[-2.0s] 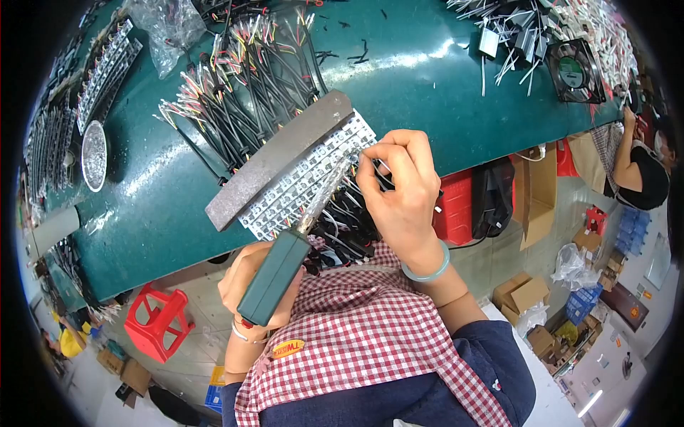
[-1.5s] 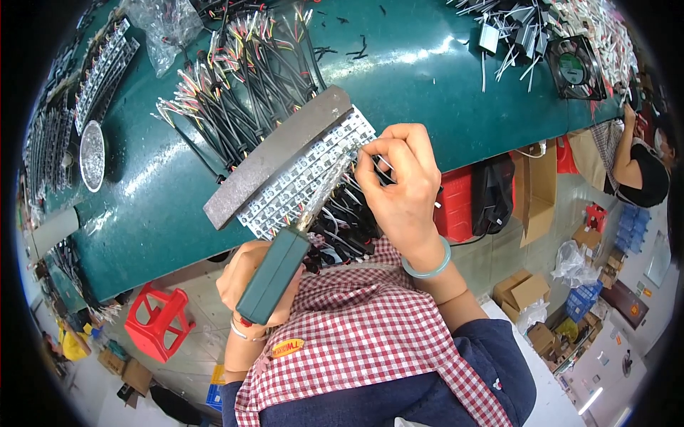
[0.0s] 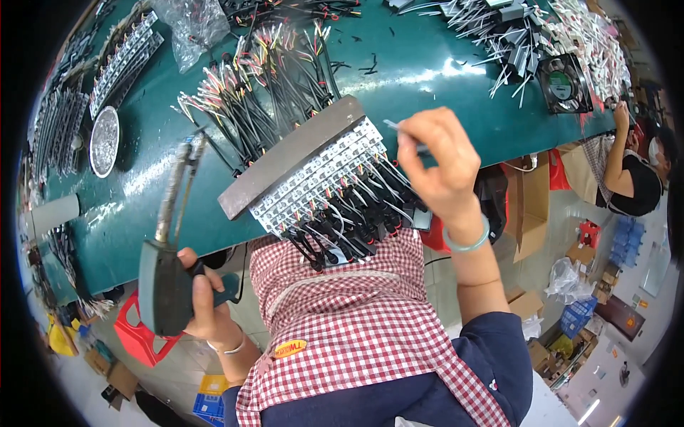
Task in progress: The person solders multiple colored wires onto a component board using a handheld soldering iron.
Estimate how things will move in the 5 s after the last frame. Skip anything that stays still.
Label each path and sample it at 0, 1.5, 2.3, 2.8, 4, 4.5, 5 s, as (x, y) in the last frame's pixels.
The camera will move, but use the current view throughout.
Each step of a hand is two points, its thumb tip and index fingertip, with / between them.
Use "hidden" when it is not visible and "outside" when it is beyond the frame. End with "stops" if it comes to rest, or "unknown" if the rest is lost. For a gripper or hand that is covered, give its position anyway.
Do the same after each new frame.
green soldering gun: (164, 286) (279, 278) (254, 290) (260, 285) (153, 327) (94, 264) (109, 268)
black housing with white wires: (423, 149) (425, 166) (427, 165) (425, 164) (428, 162) (426, 159) (424, 155)
left hand: (198, 279)/(169, 253) (296, 273)/(289, 255) (281, 286)/(271, 270) (283, 281)/(275, 264) (170, 308)/(162, 284) (113, 256)/(110, 238) (131, 259)/(120, 244)
right hand: (407, 133)/(406, 123) (371, 180)/(367, 166) (370, 176)/(367, 165) (365, 174)/(367, 166) (364, 171)/(369, 166) (422, 184)/(422, 170) (417, 18)/(412, 11)

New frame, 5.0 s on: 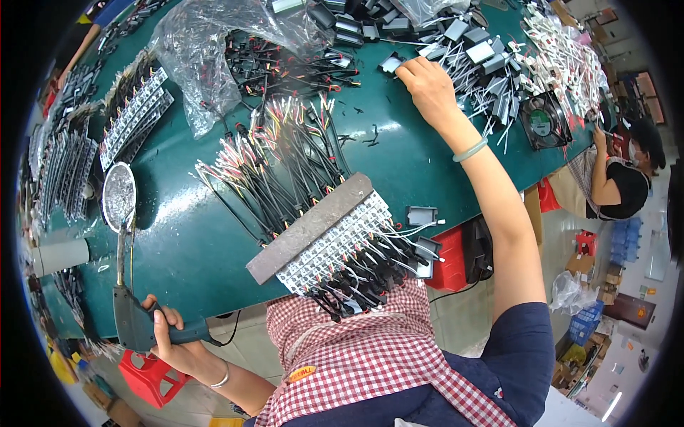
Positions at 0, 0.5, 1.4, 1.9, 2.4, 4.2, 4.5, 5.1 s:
green soldering gun: (133, 320) (149, 322) (272, 338) (280, 341) (285, 341) (284, 347) (281, 348) (288, 342)
black housing with white wires: (390, 65) (365, 166) (424, 249) (424, 246) (423, 245) hidden (426, 242) (427, 242)
left hand: (155, 314)/(142, 299) (176, 320)/(158, 303) (299, 337)/(288, 321) (299, 336)/(293, 323) (302, 337)/(295, 325) (302, 338)/(294, 326) (298, 338)/(291, 328) (304, 336)/(298, 324)
right hand: (406, 78)/(402, 72) (381, 128)/(370, 119) (370, 245)/(365, 239) (368, 246)/(362, 241) (366, 249)/(359, 243) unknown

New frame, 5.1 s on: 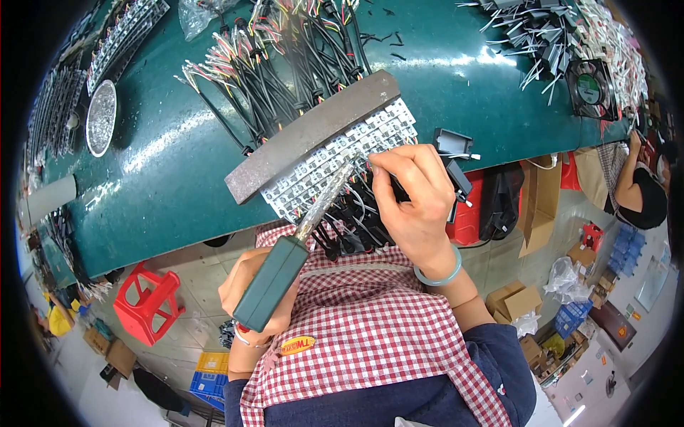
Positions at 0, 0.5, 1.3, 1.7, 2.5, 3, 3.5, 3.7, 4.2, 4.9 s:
green soldering gun: (271, 282) (275, 280) (225, 279) (76, 243) (200, 296) (260, 290) (264, 288) (263, 286) (265, 286) (258, 294)
left hand: (291, 275)/(285, 259) (296, 271)/(284, 256) (254, 265)/(227, 243) (100, 226)/(91, 223) (229, 276)/(204, 263) (280, 282)/(272, 269) stops

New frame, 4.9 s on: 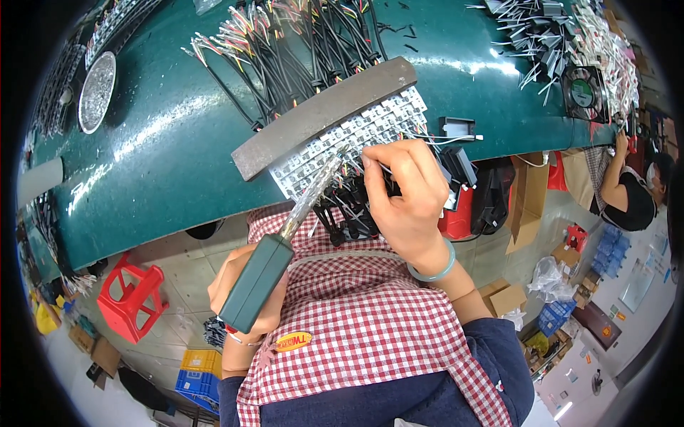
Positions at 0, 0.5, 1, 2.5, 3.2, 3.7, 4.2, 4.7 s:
green soldering gun: (256, 282) (265, 275) (271, 274) (192, 277) (251, 286) (261, 284) (245, 301) (263, 286)
black housing with white wires: (392, 184) (386, 182) (385, 183) (428, 192) hidden hidden hidden hidden
left hand: (278, 271)/(272, 256) (284, 267)/(278, 252) (285, 266)/(276, 251) (221, 255)/(195, 236) (269, 276)/(263, 262) (278, 273)/(264, 259) (265, 284)/(255, 274) (275, 273)/(265, 258)
right hand: (372, 161)/(374, 153) (370, 159)/(372, 152) (369, 160)/(371, 152) (472, 84)/(465, 61) (360, 172)/(353, 164) stops

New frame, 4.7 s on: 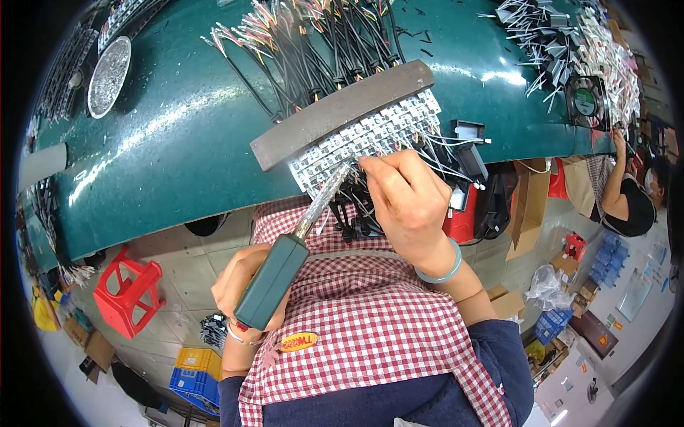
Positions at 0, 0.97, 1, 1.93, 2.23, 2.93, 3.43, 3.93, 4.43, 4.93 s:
green soldering gun: (271, 281) (255, 288) (255, 288) (271, 281) (246, 296) (207, 268) (209, 270) (219, 277) (222, 283) (249, 290)
black housing with white wires: hidden hidden hidden hidden hidden hidden hidden (445, 84) (468, 151) hidden
left hand: (284, 268)/(275, 252) (274, 274)/(268, 261) (274, 273)/(268, 261) (284, 268)/(272, 255) (270, 276)/(261, 265) (239, 256)/(218, 235) (237, 256)/(217, 234) (244, 261)/(221, 240) (251, 268)/(234, 256) (269, 279)/(262, 265)

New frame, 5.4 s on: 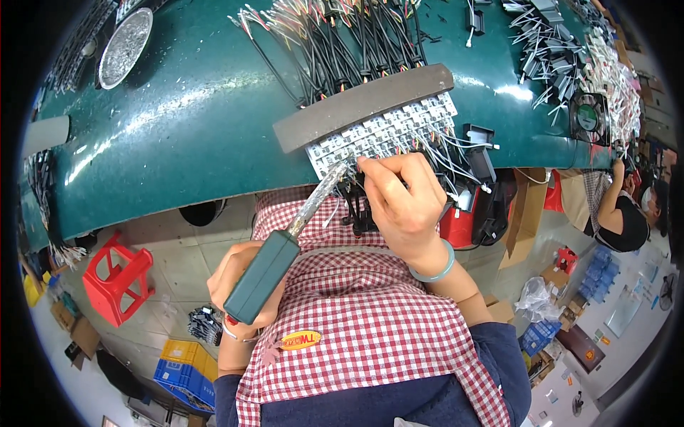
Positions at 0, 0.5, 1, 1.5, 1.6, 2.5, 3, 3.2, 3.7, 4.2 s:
green soldering gun: (262, 276) (266, 275) (255, 283) (259, 279) (261, 278) (244, 284) (222, 274) (223, 273) (233, 272) (248, 285)
black housing with white wires: (477, 22) (477, 22) (477, 22) (477, 22) (477, 22) (477, 22) (477, 22) (465, 22) (506, 56) hidden
left hand: (283, 267)/(271, 250) (281, 266)/(272, 253) (276, 269)/(263, 254) (278, 269)/(266, 252) (279, 268)/(268, 251) (268, 268)/(260, 257) (249, 260)/(235, 248) (250, 258)/(235, 248) (258, 262)/(245, 247) (267, 274)/(259, 260)
right hand: (375, 173)/(365, 160) (375, 173)/(366, 160) (372, 171)/(367, 160) (369, 171)/(367, 161) (370, 172)/(367, 160) (376, 179)/(371, 168) (493, 41)/(492, 35) (463, 3)/(474, 7) (526, 31)/(530, 17) (364, 179)/(361, 170)

